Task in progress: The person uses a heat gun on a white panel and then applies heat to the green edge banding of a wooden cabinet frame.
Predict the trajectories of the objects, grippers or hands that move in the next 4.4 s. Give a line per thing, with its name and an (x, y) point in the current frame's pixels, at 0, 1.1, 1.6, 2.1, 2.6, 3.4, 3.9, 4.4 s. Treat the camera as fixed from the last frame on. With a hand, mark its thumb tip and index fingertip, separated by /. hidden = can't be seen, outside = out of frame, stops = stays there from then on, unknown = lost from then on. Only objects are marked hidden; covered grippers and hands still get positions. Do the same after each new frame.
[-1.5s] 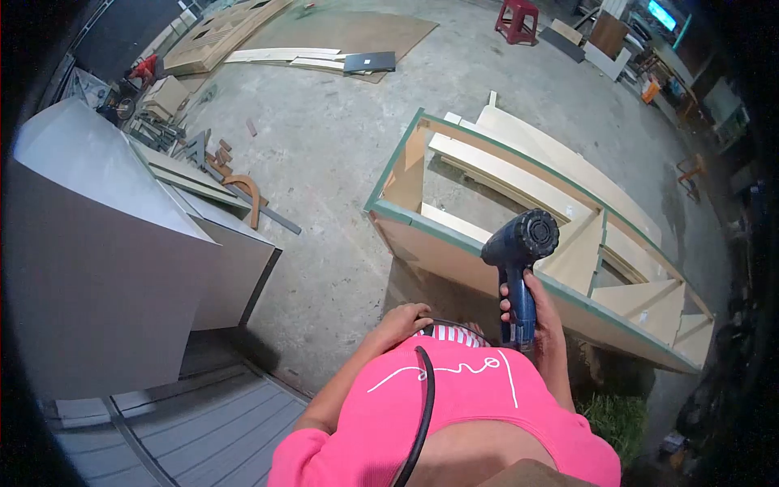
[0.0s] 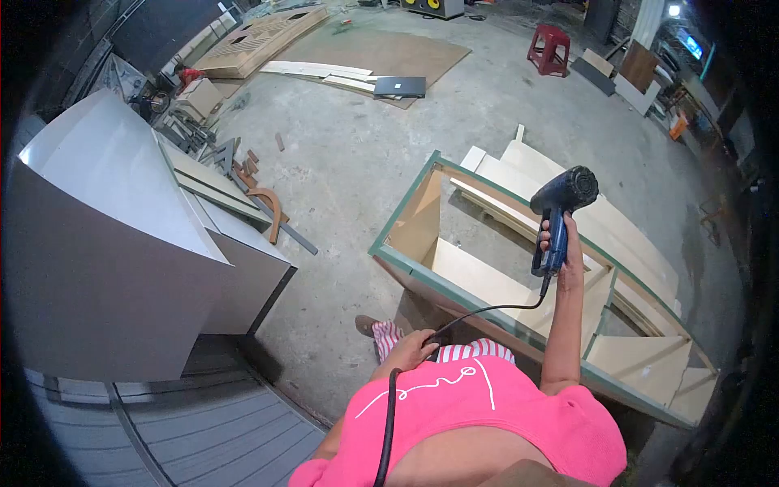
blue corded heat gun: (560, 209) (566, 218) (563, 220) (513, 187) (448, 159) (444, 167) (417, 219) (415, 238)
left hand: (436, 345)/(433, 332) (426, 345)/(424, 333) (424, 344)/(421, 332) (412, 341)/(409, 330) (388, 343)/(382, 332) (382, 342)/(377, 331) (389, 345)/(386, 335) (398, 348)/(394, 338)
right hand: (566, 212)/(553, 216) (575, 221)/(559, 225) (568, 224)/(555, 228) (519, 193)/(504, 198) (453, 162)/(444, 170) (446, 168)/(441, 175) (436, 228)/(419, 234) (425, 248)/(417, 253)

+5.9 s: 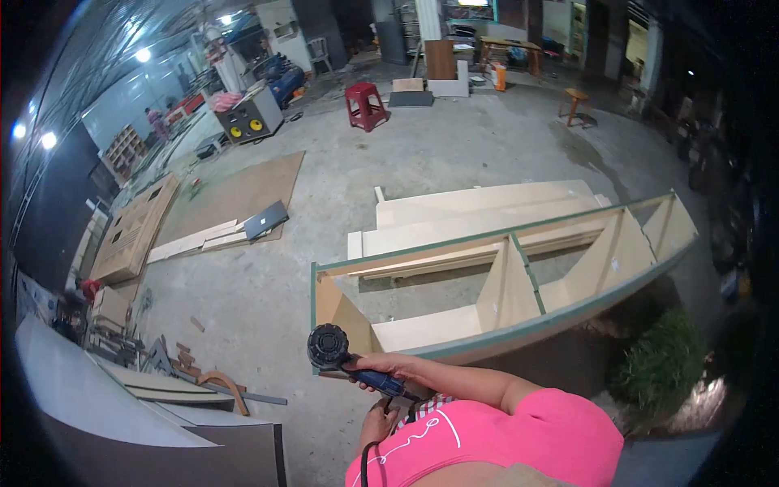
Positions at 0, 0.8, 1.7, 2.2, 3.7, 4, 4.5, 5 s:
blue corded heat gun: (342, 358) (420, 405) (640, 333) (637, 325) (654, 302) (679, 273) (692, 250) (687, 247)
left hand: (396, 411)/(390, 402) (440, 450)/(434, 440) (608, 393)/(601, 388) (589, 384)/(585, 379) (618, 356)/(616, 359) (627, 341)/(622, 337) (640, 305)/(635, 300) (619, 307)/(615, 302)
right hand: (345, 365)/(345, 368) (427, 432)/(418, 409) (646, 349)/(633, 338) (640, 334)/(632, 332) (657, 312)/(648, 320) (682, 280)/(674, 283) (695, 252)/(687, 255) (689, 249)/(683, 253)

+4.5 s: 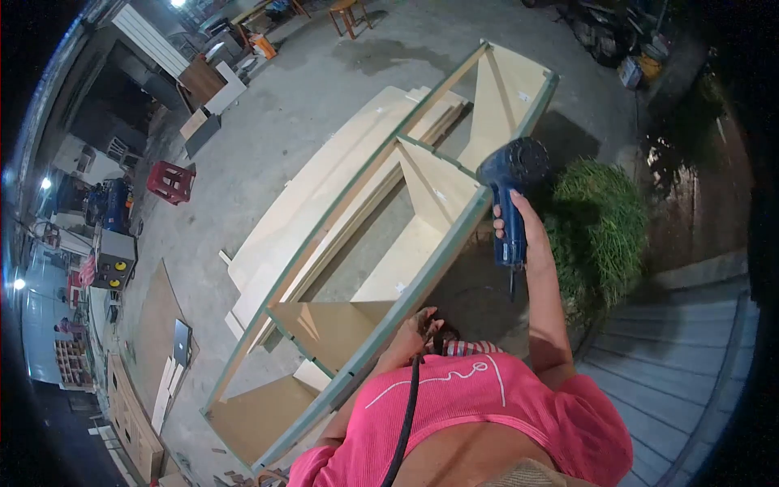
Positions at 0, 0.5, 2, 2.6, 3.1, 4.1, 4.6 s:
blue corded heat gun: (510, 185) (501, 177) (527, 173) (524, 136) (491, 87) (428, 84) (431, 81)
left hand: (439, 325)/(434, 312) (428, 311)/(425, 299) (435, 295)/(436, 293) (472, 253)/(464, 248) (476, 225)/(477, 226) (474, 215)/(465, 217) (472, 213)/(464, 219)
right hand: (516, 192)/(504, 199) (506, 183)/(497, 191) (541, 177)/(522, 186) (539, 139)/(525, 153) (504, 88)/(495, 103) (435, 82)/(432, 99) (438, 78)/(434, 95)

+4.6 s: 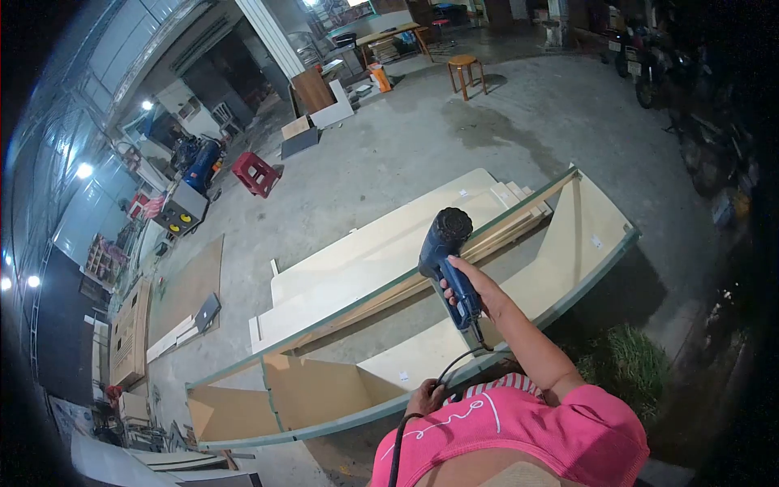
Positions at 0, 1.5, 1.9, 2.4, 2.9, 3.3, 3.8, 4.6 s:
blue corded heat gun: (447, 256) (443, 273) (446, 275) (486, 261) (564, 207) (563, 194) (558, 188) (561, 182)
left hand: (443, 387)/(438, 384) (426, 398)/(426, 397) (428, 401)/(428, 397) (468, 373)/(467, 371) (519, 340)/(510, 338) (524, 326)/(514, 328) (525, 322)/(517, 324) (519, 325)/(515, 323)
right hand: (453, 258)/(446, 271) (448, 279)/(443, 294) (453, 279)/(447, 295) (494, 270)/(486, 284) (566, 212)/(560, 226) (566, 199)/(560, 214) (561, 194)/(554, 212) (562, 185)/(553, 206)

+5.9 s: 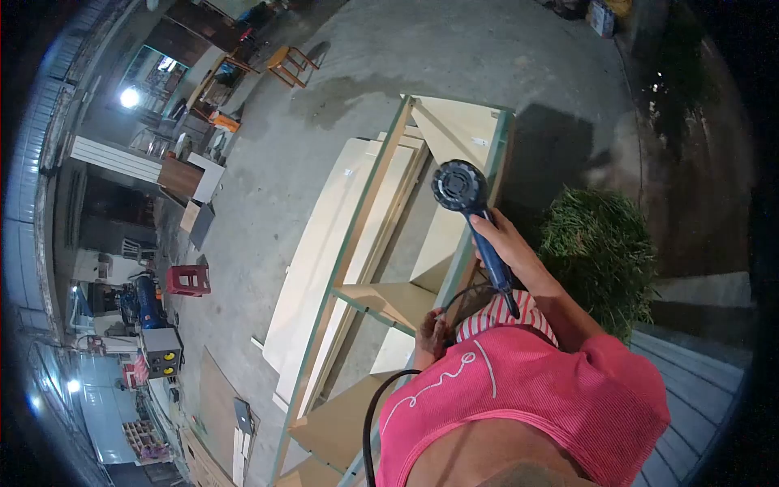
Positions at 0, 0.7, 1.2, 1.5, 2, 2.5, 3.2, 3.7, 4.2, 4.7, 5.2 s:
blue corded heat gun: (466, 205) (477, 201) (477, 202) (478, 200) (480, 199) (480, 200) (520, 171) (542, 143) (567, 102) (543, 87) (535, 83)
left hand: (444, 317)/(445, 311) (446, 315)/(448, 310) (444, 314)/(447, 309) (444, 314)/(447, 309) (445, 314)/(446, 309) (450, 314)/(448, 309) (468, 293)/(465, 290) (486, 270)/(482, 263) (489, 254)/(486, 244) (487, 252)/(479, 248) (483, 252)/(476, 248)
right hand: (475, 217)/(474, 221) (484, 216)/(485, 223) (482, 216)/(484, 225) (483, 215)/(483, 223) (484, 212)/(484, 221) (486, 214)/(487, 222) (535, 180)/(521, 197) (561, 147)/(546, 165) (577, 108)/(559, 116) (552, 91)/(539, 102) (546, 87)/(532, 99)

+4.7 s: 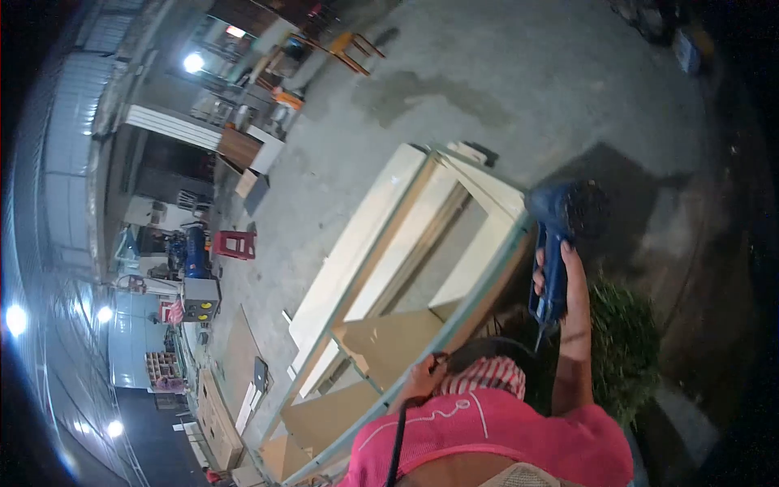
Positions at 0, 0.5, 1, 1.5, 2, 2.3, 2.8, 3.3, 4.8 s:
blue corded heat gun: (560, 228) (556, 212) (559, 216) (549, 226) (457, 175) (426, 169) (419, 164) (428, 161) (436, 162)
left hand: (444, 366)/(441, 356) (441, 364)/(441, 354) (443, 367)/(443, 356) (443, 371)/(439, 364) (426, 370)/(421, 363) (416, 375)/(413, 368) (410, 370)/(409, 363) (414, 364)/(415, 361) (417, 360)/(418, 357)
right hand: (567, 242)/(548, 245) (565, 228)/(545, 232) (565, 229)/(547, 234) (547, 238)/(538, 240) (464, 183)/(456, 190) (430, 175)/(428, 182) (420, 170)/(420, 177) (430, 161)/(425, 171) (442, 160)/(433, 169)

